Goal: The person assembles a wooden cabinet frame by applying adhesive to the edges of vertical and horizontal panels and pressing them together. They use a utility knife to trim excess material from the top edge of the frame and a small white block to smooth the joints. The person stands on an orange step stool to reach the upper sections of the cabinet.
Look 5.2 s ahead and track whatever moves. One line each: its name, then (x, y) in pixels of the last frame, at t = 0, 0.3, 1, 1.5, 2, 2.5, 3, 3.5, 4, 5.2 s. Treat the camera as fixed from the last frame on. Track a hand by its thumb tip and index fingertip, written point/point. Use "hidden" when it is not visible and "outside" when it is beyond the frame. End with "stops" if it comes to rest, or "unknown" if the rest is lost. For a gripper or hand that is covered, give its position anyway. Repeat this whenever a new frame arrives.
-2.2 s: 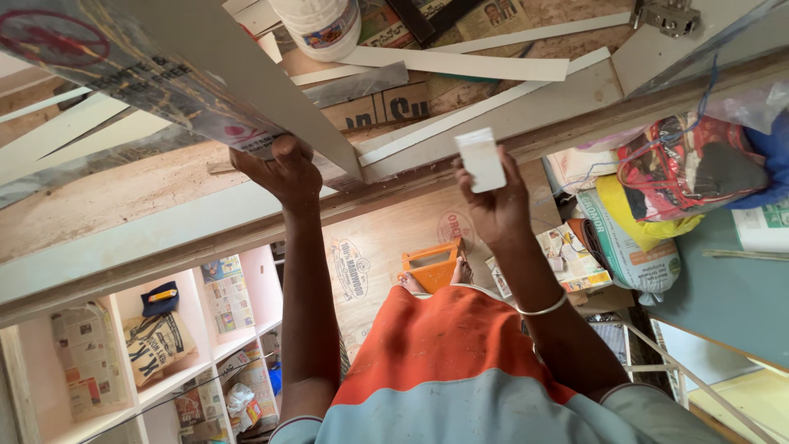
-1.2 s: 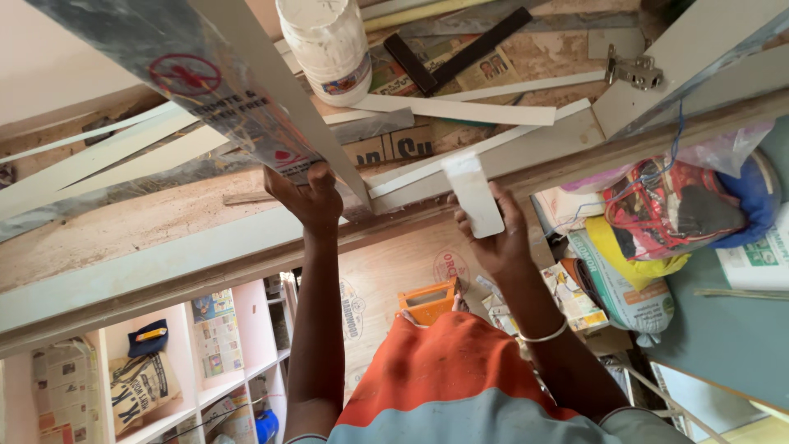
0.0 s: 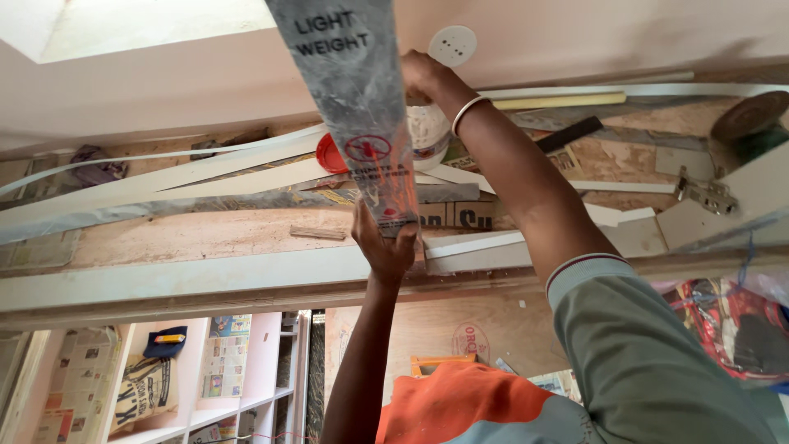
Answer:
small white laminate glue spreader: hidden hidden (469, 63) (502, 112) (608, 271) (564, 306) (573, 296) (579, 287) (599, 298) (621, 277)
left hand: (413, 229)/(387, 192) (413, 227)/(390, 191) (415, 229)/(389, 195) (405, 228)/(378, 187) (371, 222)/(345, 207) (365, 214)/(334, 198) stops
right hand: (406, 92)/(402, 81) (401, 82)/(401, 72) (491, 35)/(492, 23) (529, 91)/(528, 82) (615, 295)/(623, 272) (589, 319)/(572, 298) (599, 302)/(578, 287) (609, 289)/(576, 276) (629, 301)/(598, 286) (647, 270)/(621, 265)

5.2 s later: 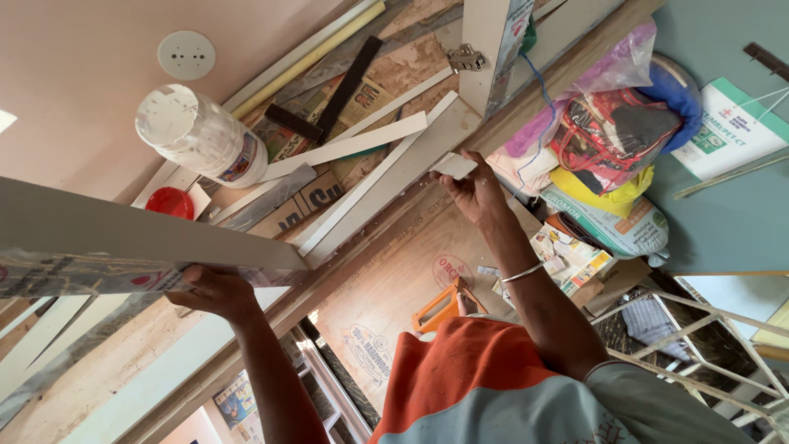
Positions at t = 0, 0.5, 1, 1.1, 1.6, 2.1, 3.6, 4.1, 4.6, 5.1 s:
small white laminate glue spreader: (454, 166) (457, 151) (455, 182) (449, 179) (475, 163) (468, 127) (474, 143) (470, 136) (459, 131) (446, 126)
left hand: (190, 275)/(164, 268) (191, 275)/(164, 267) (192, 279)/(159, 268) (191, 278)/(161, 267) (190, 281)/(173, 258) (188, 281)/(165, 259) (188, 272)/(162, 269) (188, 274)/(166, 267) (180, 272)/(158, 266) (188, 279)/(141, 265)
right hand: (466, 149)/(450, 156) (471, 136)/(456, 144) (470, 164)/(449, 172) (464, 160)/(444, 168) (491, 143)/(468, 149) (478, 112)/(467, 119) (469, 127)/(471, 129) (465, 123)/(467, 124) (459, 112)/(465, 110) (474, 135)/(441, 103)

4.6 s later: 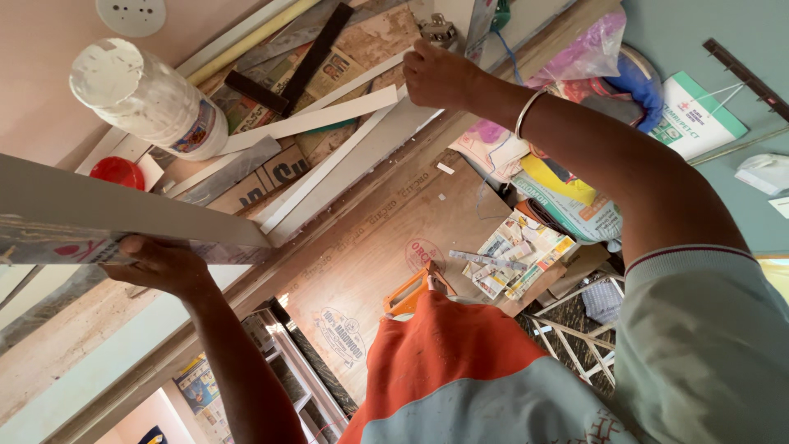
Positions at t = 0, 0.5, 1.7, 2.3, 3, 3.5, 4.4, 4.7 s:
small white laminate glue spreader: (430, 105) (417, 98) (413, 85) (468, 139) (467, 127) (471, 131) (469, 119) (476, 120)
left hand: (125, 244)/(101, 238) (133, 251)/(79, 236) (153, 244)/(111, 246) (138, 251)/(108, 248) (127, 259)/(92, 241) (130, 259)/(95, 237) (133, 261)/(105, 237) (129, 259)/(98, 243)
right hand: (430, 84)/(437, 83) (445, 109)/(412, 73) (431, 93)/(422, 85) (487, 133)/(469, 135) (484, 116)/(470, 122) (488, 123)/(478, 127) (485, 106)/(472, 113) (494, 113)/(482, 117)

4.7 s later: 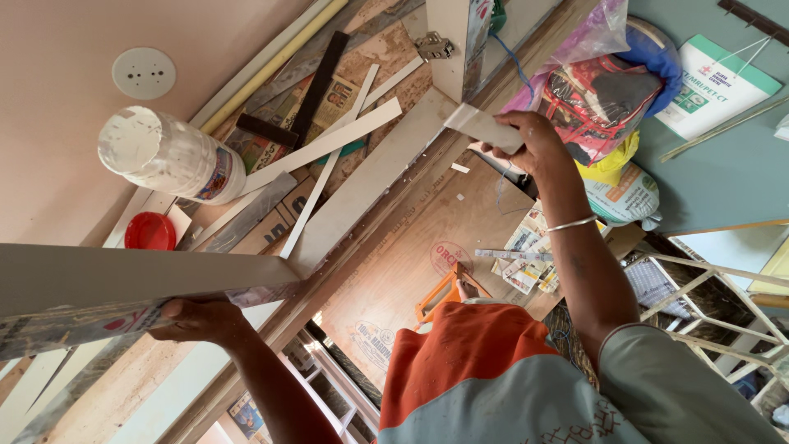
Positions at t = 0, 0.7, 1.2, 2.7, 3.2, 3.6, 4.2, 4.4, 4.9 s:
small white laminate glue spreader: (485, 128) (471, 144) (469, 138) (318, 304) (315, 302) (316, 299) (328, 283) (330, 282) (351, 263)
left hand: (170, 314)/(140, 300) (169, 313)/(145, 302) (171, 311)/(145, 301) (199, 286)/(165, 288) (198, 288)/(164, 287) (196, 286)/(174, 284) (189, 297)/(169, 287) (186, 295)/(172, 285) (184, 299)/(157, 288)
right hand: (502, 118)/(490, 124) (486, 134)/(472, 143) (484, 126)/(468, 135) (328, 290)/(310, 295) (324, 287)/(306, 289) (329, 285)/(308, 292) (338, 266)/(317, 277) (343, 269)/(321, 278) (363, 248)/(344, 258)

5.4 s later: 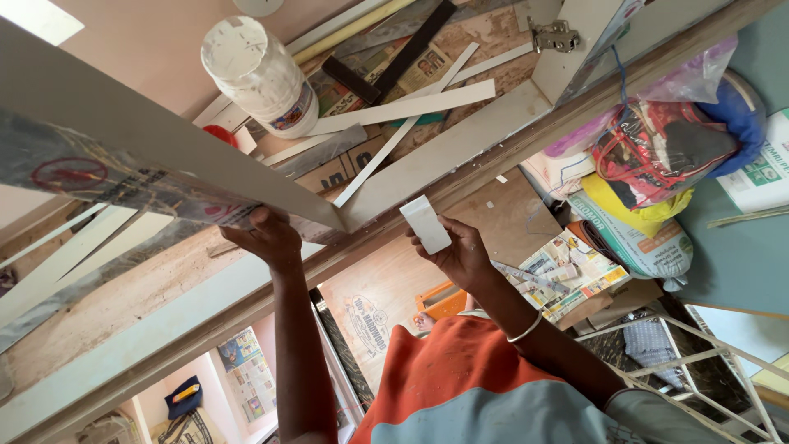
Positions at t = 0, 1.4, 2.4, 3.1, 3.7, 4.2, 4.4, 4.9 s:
small white laminate glue spreader: (425, 224) (460, 201) (476, 173) (497, 155) (513, 152) (537, 143) (534, 146) (543, 125)
left hand: (257, 214)/(225, 195) (251, 218)/(221, 208) (248, 217)/(217, 200) (250, 217)/(215, 199) (250, 218)/(219, 195) (239, 211)/(231, 199) (244, 215)/(234, 196) (248, 222)/(224, 193)
right hand: (441, 213)/(415, 218) (478, 188)/(450, 191) (501, 161)/(475, 165) (523, 143)/(498, 149) (531, 138)/(511, 144) (561, 129)/(539, 137) (560, 134)/(540, 139) (573, 117)/(543, 122)

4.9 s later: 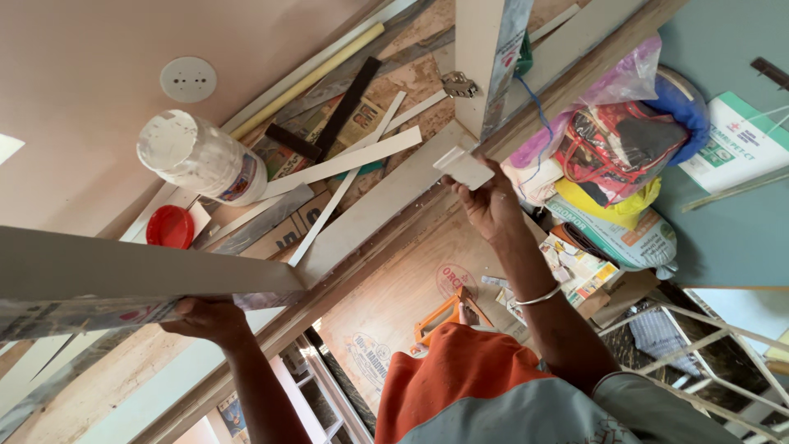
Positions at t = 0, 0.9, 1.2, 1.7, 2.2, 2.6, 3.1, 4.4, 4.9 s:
small white laminate glue spreader: (464, 168) (493, 164) (488, 162) (481, 145) (489, 129) (472, 168) (351, 189) (232, 174) (238, 183)
left hand: (186, 311)/(168, 282) (182, 311)/(164, 282) (184, 311)/(169, 284) (184, 313)/(171, 286) (183, 317)/(161, 299) (189, 319)/(170, 302) (198, 293)/(185, 286) (176, 310)/(160, 273) (175, 311)/(153, 275)
right hand: (488, 157)/(463, 164) (510, 147)/(487, 156) (506, 146)/(484, 155) (494, 129)/(481, 137) (509, 112)/(487, 121) (494, 167)/(470, 165) (368, 198)/(354, 185) (242, 176)/(230, 173) (267, 179)/(239, 177)

